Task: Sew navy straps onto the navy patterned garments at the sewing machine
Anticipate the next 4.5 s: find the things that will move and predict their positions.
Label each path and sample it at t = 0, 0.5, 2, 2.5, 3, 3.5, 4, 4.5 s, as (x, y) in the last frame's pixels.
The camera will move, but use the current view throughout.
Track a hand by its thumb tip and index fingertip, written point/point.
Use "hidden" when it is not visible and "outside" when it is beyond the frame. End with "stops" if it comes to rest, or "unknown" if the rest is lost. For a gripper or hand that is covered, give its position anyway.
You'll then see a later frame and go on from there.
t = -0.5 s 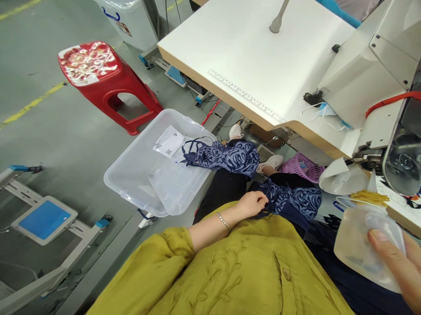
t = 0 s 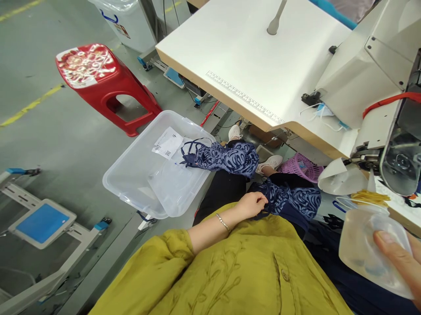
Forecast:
translucent plastic jar with yellow top: hidden (373, 246) hidden outside hidden hidden hidden hidden
left hand: (270, 204)/(267, 201) (270, 203)/(267, 201) (377, 201)/(339, 195) (357, 196)/(322, 192) outside outside (389, 231)/(385, 219) outside/(384, 216)

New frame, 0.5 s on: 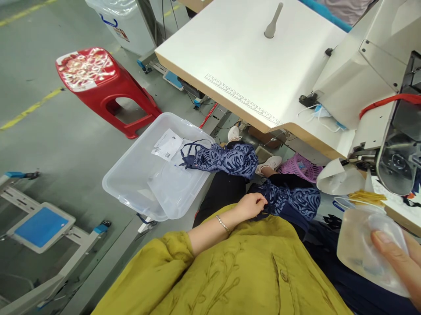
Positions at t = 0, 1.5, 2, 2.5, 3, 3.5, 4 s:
translucent plastic jar with yellow top: (372, 246) hidden outside hidden hidden hidden hidden
left hand: (269, 204)/(267, 202) (375, 200)/(338, 196) (355, 196)/(321, 193) outside outside (386, 231)/(383, 218) outside/(382, 216)
right hand: (365, 229)/(356, 223) outside (414, 123)/outside (338, 216)/(325, 188) outside/(396, 237) outside outside

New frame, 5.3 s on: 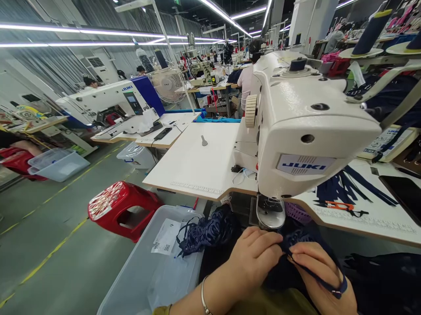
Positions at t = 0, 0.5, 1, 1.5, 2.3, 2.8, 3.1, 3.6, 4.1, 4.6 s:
navy patterned garment: (293, 261) (289, 266) (289, 266) (290, 269) (286, 258) (285, 250) (289, 246) (293, 246) stops
navy strap: (326, 282) (300, 234) (288, 230) (314, 250) (297, 219) (285, 206) hidden hidden hidden hidden
left hand: (279, 255)/(285, 255) (287, 258)/(279, 255) (285, 255)/(274, 247) (281, 253)/(280, 256) (275, 231)/(276, 229) (270, 236)/(280, 226) (270, 230)/(280, 221) (278, 227)/(276, 210) stops
right hand: (297, 263)/(294, 261) (293, 247)/(290, 248) (287, 239)/(283, 241) (294, 252)/(295, 256) (282, 227)/(281, 226) (278, 208)/(279, 203) (282, 198)/(280, 197) (279, 191)/(274, 191) (279, 190)/(276, 194) (278, 191)/(276, 196)

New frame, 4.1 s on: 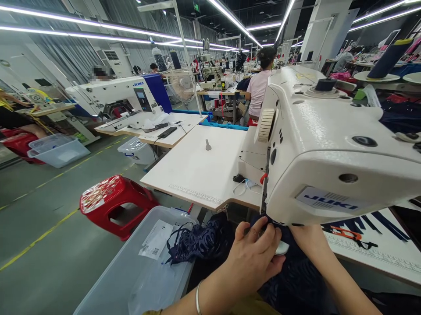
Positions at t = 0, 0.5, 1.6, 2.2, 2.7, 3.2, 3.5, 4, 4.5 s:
navy patterned garment: (296, 276) (296, 276) (288, 253) (276, 268) (240, 258) (277, 274) (289, 276) (292, 287) (283, 276)
left hand: (283, 255)/(281, 233) (283, 255)/(281, 232) (285, 253)/(278, 232) (269, 280)/(274, 290) (202, 232)/(204, 232) (274, 272)/(265, 269) (284, 290)/(274, 273) outside/(286, 264) (274, 257)/(290, 247)
right hand: (285, 211)/(280, 214) (284, 211)/(281, 216) (283, 212)/(277, 212) (277, 231)/(273, 232) unknown

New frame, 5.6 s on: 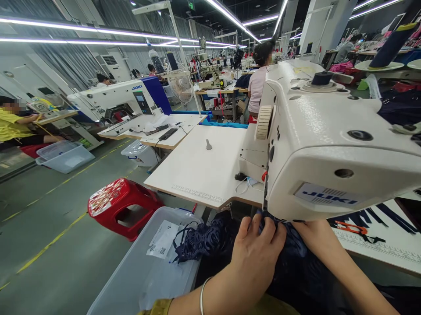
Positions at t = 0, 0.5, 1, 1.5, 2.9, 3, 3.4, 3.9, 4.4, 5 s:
navy patterned garment: (295, 261) (297, 261) (297, 260) (299, 259) (296, 258) (292, 260) (290, 258) (290, 256) (292, 255) (293, 247)
left hand: (272, 239)/(281, 224) (273, 240)/(282, 224) (274, 239)/(281, 225) (276, 239)/(281, 224) (289, 257)/(281, 224) (277, 248)/(281, 226) (283, 255)/(285, 231) (282, 251)/(283, 228) (282, 251)/(284, 229) (279, 244)/(278, 227)
right hand: (289, 212)/(282, 210) (289, 212)/(282, 205) (290, 214)/(281, 205) (289, 214)/(281, 205) (290, 214)/(286, 216) (291, 216)/(289, 220) (291, 216)/(293, 224) (289, 215)/(284, 214) (287, 214)/(281, 209) (309, 210)/(305, 208)

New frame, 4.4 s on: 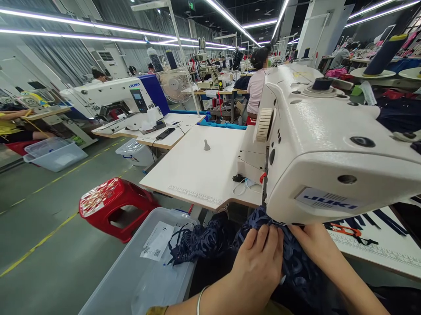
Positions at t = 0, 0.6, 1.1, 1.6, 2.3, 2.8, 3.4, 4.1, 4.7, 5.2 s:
navy patterned garment: (289, 258) (291, 250) (295, 253) (315, 302) (295, 277) (294, 278) (286, 281) (288, 278) (289, 275) (293, 273)
navy strap: hidden hidden hidden hidden (329, 204) (338, 220) (293, 226) (296, 225) (281, 227) hidden
left hand: (280, 254)/(282, 231) (276, 247)/(276, 229) (287, 261)/(279, 231) (322, 302)/(311, 297) (289, 250)/(280, 237) (278, 252)/(290, 247) (276, 251)/(288, 246) (275, 248)/(291, 247) (283, 254)/(289, 245) (285, 247)/(287, 232)
right hand: (285, 217)/(278, 211) (306, 212)/(302, 210) (335, 234)/(301, 228) (329, 292)/(329, 308) (328, 194)/(329, 198) (333, 217)/(333, 220) (286, 224)/(286, 221) (288, 222)/(285, 218) (286, 216)/(284, 209) (283, 212)/(276, 202)

